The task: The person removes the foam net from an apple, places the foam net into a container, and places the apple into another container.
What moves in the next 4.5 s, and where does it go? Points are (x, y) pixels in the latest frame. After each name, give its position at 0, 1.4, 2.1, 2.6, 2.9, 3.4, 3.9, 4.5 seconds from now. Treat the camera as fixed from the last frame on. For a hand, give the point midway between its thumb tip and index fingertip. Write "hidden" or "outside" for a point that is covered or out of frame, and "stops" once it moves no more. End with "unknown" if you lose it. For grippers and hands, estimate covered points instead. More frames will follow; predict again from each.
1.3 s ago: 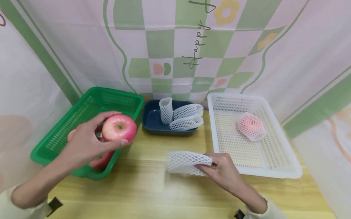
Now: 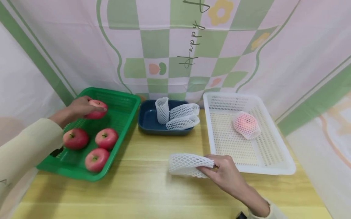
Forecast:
red apple: (97, 109) (95, 116) (90, 121) stops
white foam net: (189, 165) (187, 166) (188, 141) (173, 123) (161, 116) (155, 118) (151, 111) (150, 111)
left hand: (108, 107) (105, 112) (103, 113) (104, 114) (104, 108) (105, 102) (110, 104) (113, 104)
right hand: (204, 166) (203, 166) (208, 143) (196, 122) (181, 113) (168, 112) (165, 106) (168, 115)

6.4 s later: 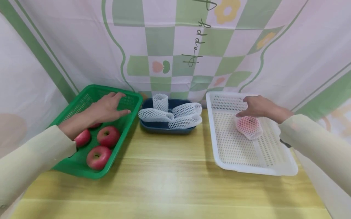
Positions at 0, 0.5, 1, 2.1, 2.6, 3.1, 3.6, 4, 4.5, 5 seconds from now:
red apple: (248, 125) (248, 124) (248, 124) (245, 123) (241, 112) (225, 112) (202, 134) (188, 155) (178, 169) (176, 172)
white foam net: (249, 127) (248, 126) (247, 125) (244, 124) (239, 112) (225, 112) (200, 136) (186, 155) (176, 170) (175, 173)
left hand: (134, 103) (147, 112) (152, 119) (159, 130) (161, 131) (164, 137) (166, 146) (168, 155) (166, 165) (167, 168)
right hand: (249, 109) (255, 121) (253, 126) (251, 124) (246, 114) (230, 113) (209, 132) (195, 153) (186, 167) (184, 170)

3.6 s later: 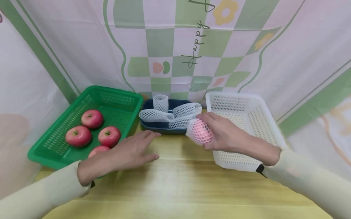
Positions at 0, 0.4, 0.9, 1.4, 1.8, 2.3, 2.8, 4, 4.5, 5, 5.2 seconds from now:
red apple: (201, 131) (188, 152) (179, 167) (177, 171) (178, 170) (180, 170) (180, 169) (178, 168) (175, 168) (172, 169) (171, 169)
white foam net: (199, 131) (186, 152) (176, 167) (175, 171) (176, 171) stops
left hand: (167, 145) (168, 154) (167, 164) (168, 167) (170, 166) (171, 166) (172, 167) (179, 168) stops
right hand: (208, 131) (195, 152) (187, 166) (184, 170) (184, 170) (188, 169) (186, 169) (183, 167) (179, 167) stops

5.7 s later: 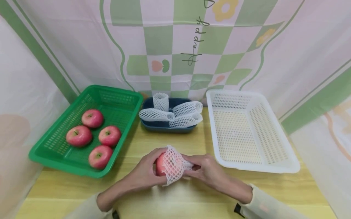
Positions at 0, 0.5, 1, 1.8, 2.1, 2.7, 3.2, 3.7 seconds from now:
red apple: (168, 165) (164, 163) (157, 159) (133, 135) (125, 118) (117, 105) (119, 110) (120, 114)
white foam net: (175, 165) (177, 162) (185, 142) (187, 104) (185, 100) (180, 100) stops
left hand: (176, 162) (174, 161) (170, 157) (146, 133) (137, 115) (127, 101) (128, 108) (130, 111)
right hand: (187, 165) (196, 162) (207, 142) (207, 103) (204, 98) (199, 99) (194, 107) (193, 106)

